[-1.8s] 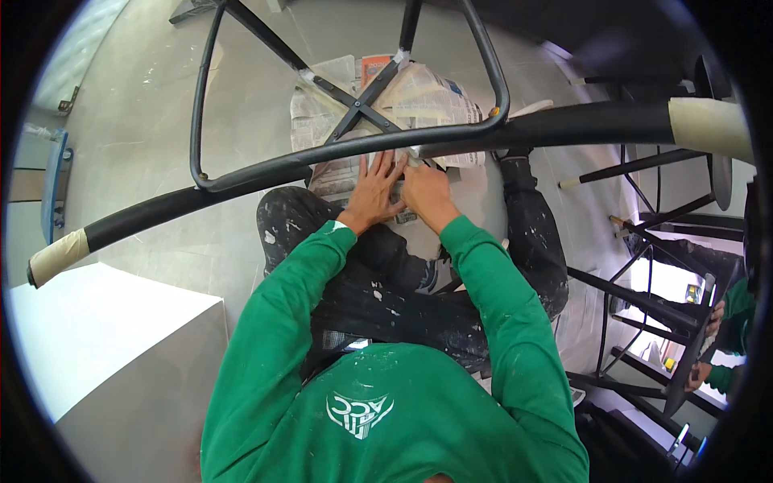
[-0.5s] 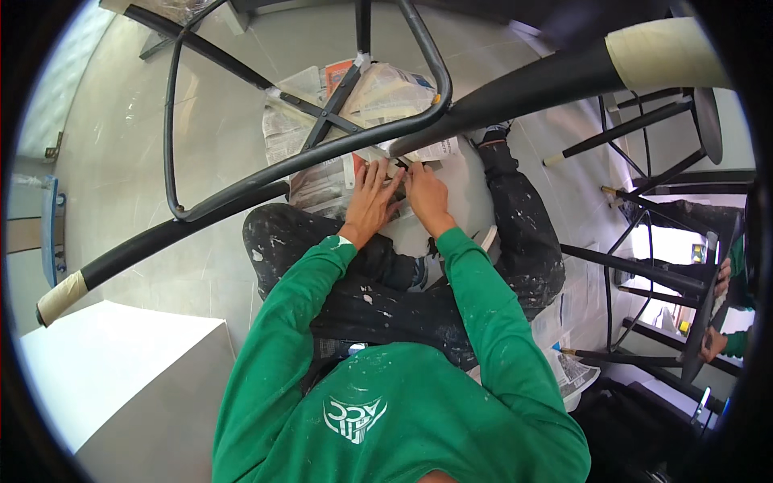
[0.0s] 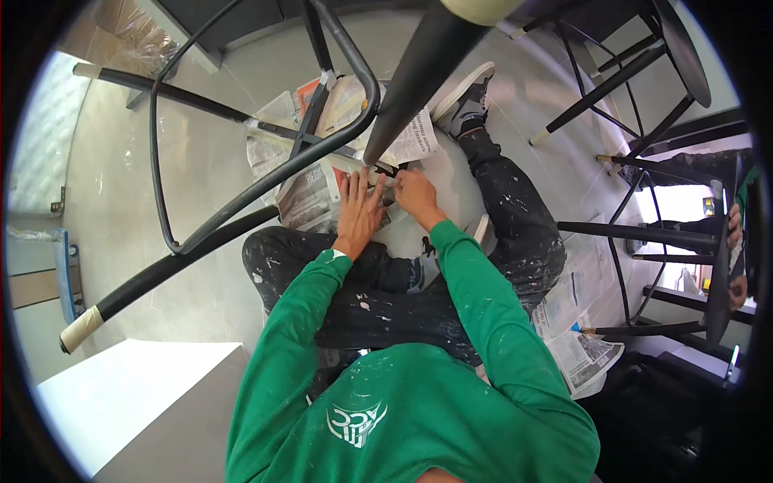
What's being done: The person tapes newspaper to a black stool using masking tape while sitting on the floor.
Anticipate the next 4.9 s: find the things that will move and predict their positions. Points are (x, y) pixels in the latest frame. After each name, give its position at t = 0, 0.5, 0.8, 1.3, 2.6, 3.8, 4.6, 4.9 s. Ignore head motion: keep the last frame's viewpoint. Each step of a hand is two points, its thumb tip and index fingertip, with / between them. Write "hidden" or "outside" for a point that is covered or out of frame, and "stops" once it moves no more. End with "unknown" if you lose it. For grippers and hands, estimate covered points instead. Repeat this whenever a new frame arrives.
newspaper sheet: (316, 197) (316, 197) (316, 197) (316, 197) (316, 197) (329, 208) (327, 211) (334, 208)
left hand: (383, 210)/(385, 175) (387, 209)/(390, 177) (386, 206)/(389, 176) (399, 209)/(390, 175) (262, 205)/(252, 202) (314, 195)/(322, 198) (326, 204)/(334, 207) (340, 201)/(329, 192)
right hand: (395, 185)/(399, 180) (393, 183)/(397, 185) (392, 187)/(395, 188) (437, 194)/(437, 192) (371, 187)/(359, 167) (339, 188)/(332, 188) (333, 181)/(320, 164) (334, 182)/(322, 166)

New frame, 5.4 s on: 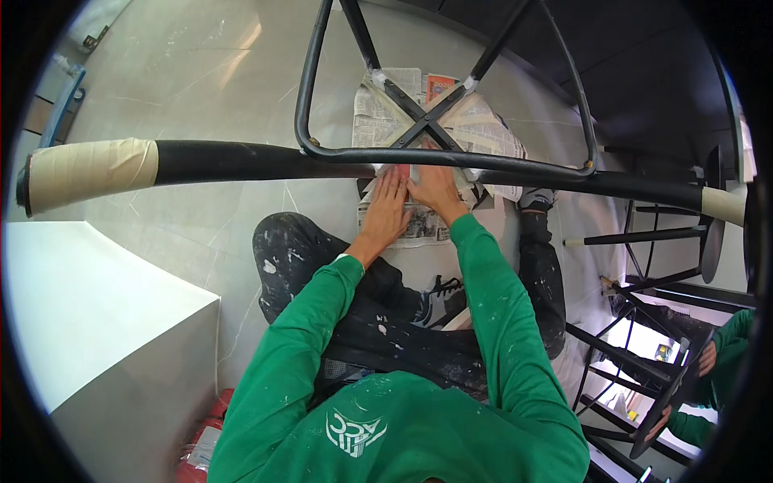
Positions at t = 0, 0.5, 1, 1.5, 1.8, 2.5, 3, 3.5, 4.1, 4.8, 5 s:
masking tape roll: (494, 255) (494, 255) (487, 253) (480, 252) (459, 225) (403, 196) (378, 221) (340, 230) (348, 225) stops
left hand: (413, 211)/(402, 176) (412, 228)/(402, 187) (398, 236)/(395, 196) (401, 234)/(387, 188) (388, 213)/(382, 199) (397, 220)/(395, 198) (383, 224)/(377, 211) (359, 207)/(353, 207) (366, 204)/(361, 210) stops
right hand: (408, 177)/(419, 143) (404, 181)/(412, 149) (471, 233)/(474, 220) (466, 263)/(476, 255) (450, 243)/(451, 235) (406, 200)/(406, 192) (415, 173)/(418, 174) (426, 144)/(429, 146) stops

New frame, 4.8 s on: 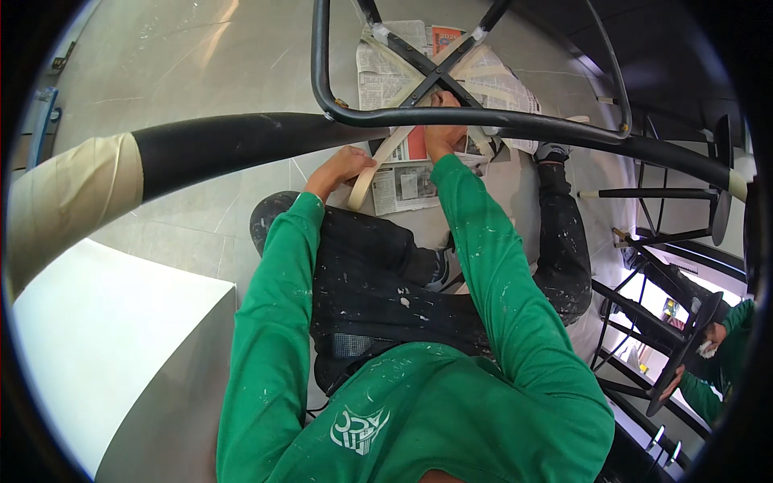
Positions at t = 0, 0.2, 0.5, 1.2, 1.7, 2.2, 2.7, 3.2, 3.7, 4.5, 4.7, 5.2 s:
masking tape roll: (360, 188) (362, 187) (362, 186) (365, 189) (364, 188) (354, 184) (359, 186) (360, 188) (341, 191) (339, 187) (337, 176) (318, 162)
left hand: (374, 162)/(368, 169) (375, 162)/(369, 169) (373, 162)/(365, 172) (373, 161)/(368, 167) (370, 160)/(366, 164) (352, 163)/(343, 159) (358, 157)/(360, 159) (345, 175)/(345, 170) (332, 158)/(329, 162) (337, 152)/(311, 139) (337, 141)/(321, 130) (352, 152)/(341, 135)
right hand: (434, 94)/(438, 96) (434, 95)/(438, 95) (434, 94)/(440, 93) (417, 117)/(430, 96) (394, 146)/(401, 138) (371, 161)/(365, 153) (369, 158)/(364, 153) (371, 160)/(370, 158) (370, 164)/(369, 149) (415, 134)/(424, 119) (420, 122)/(428, 98) (386, 171)/(406, 132)

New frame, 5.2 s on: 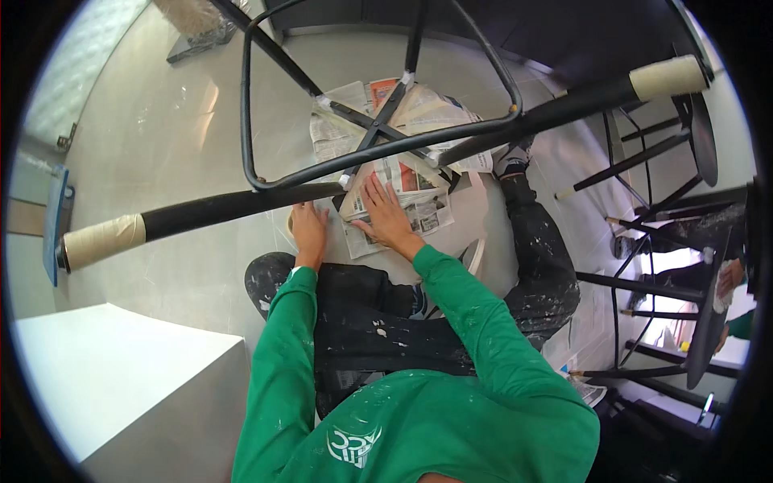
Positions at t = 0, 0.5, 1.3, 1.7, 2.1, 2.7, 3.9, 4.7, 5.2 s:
black bar stool: (378, 127) (378, 127) (338, 120) (334, 50) (337, 6) outside (373, 1) outside outside
newspaper sheet: (411, 203) (411, 203) (355, 243) (65, 294) (51, 139) (362, 53) (434, 80) (680, 139) outside
left hand: (324, 211)/(312, 198) (367, 231)/(367, 208) (243, 104)/(248, 127) unknown
right hand: (355, 222)/(365, 184) (385, 231)/(390, 205) (511, 103)/(513, 119) (461, 182)/(456, 198) (390, 173)/(386, 179) (317, 169)/(307, 166) (320, 171)/(291, 176) (663, 158)/(701, 133) (641, 35)/(611, 16)

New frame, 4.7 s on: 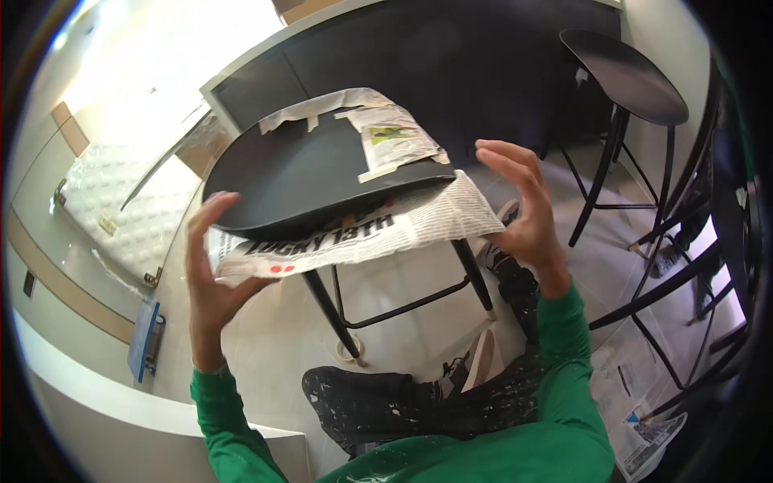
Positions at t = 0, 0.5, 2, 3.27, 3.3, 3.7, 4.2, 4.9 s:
masking tape roll: (349, 349) (349, 349) (349, 349) (349, 349) (349, 349) (353, 342) (304, 348) (425, 343)
newspaper sheet: (356, 239) (341, 185) (259, 225) (321, 201) (322, 203) (330, 195) (333, 205) (333, 205)
left hand: (277, 275)/(225, 213) (263, 196)/(254, 209) (376, 207)/(370, 195) (215, 252)/(226, 237) (217, 276)/(228, 267) (362, 350)/(361, 343) (313, 356)/(311, 356) (405, 328)/(419, 314)
right hand: (465, 213)/(481, 163) (419, 144)/(411, 143) (411, 215)/(401, 176) (344, 210)/(356, 198) (345, 208)/(356, 198) (349, 207)/(359, 201) (375, 372)/(369, 342) (430, 376)/(428, 363)

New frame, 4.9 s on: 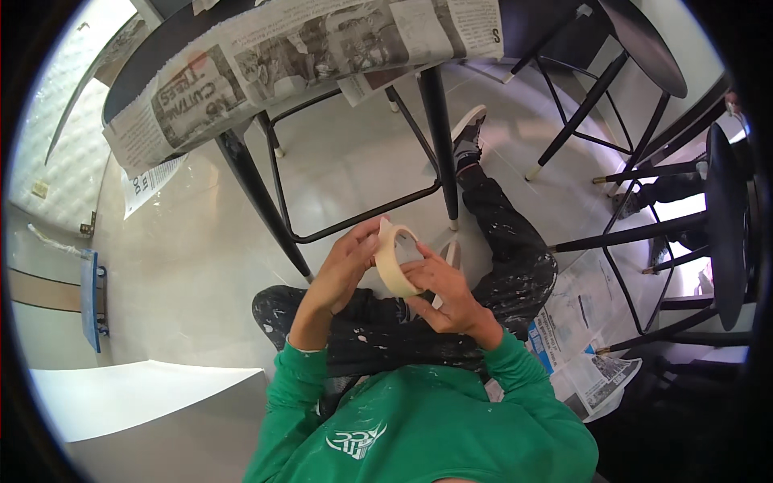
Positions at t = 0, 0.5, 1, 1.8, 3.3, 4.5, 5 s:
black bar stool: (308, 91) (308, 91) (308, 91) (308, 91) (241, 97) (199, 84) (199, 84)
masking tape roll: (400, 258) (401, 270) (380, 258) (359, 263) hidden (375, 256) (375, 256)
newspaper sheet: (296, 63) (296, 63) (296, 63) (296, 63) (296, 63) (129, 145) (132, 135)
short piece of masking tape: hidden hidden hidden (375, 249) hidden (247, 46) (230, 87)
left hand: (377, 241)/(390, 222) (382, 246)/(384, 245) (394, 255)/(376, 243) (370, 255)/(357, 242) (214, 197)/(195, 186) (242, 176)/(227, 158) (237, 174)/(237, 157)
right hand: (408, 299)/(406, 284) (403, 286)/(404, 249) (395, 265)/(395, 265) (389, 243)/(387, 238) (379, 192)/(390, 176) (249, 133)/(261, 34) (247, 149)/(249, 83)

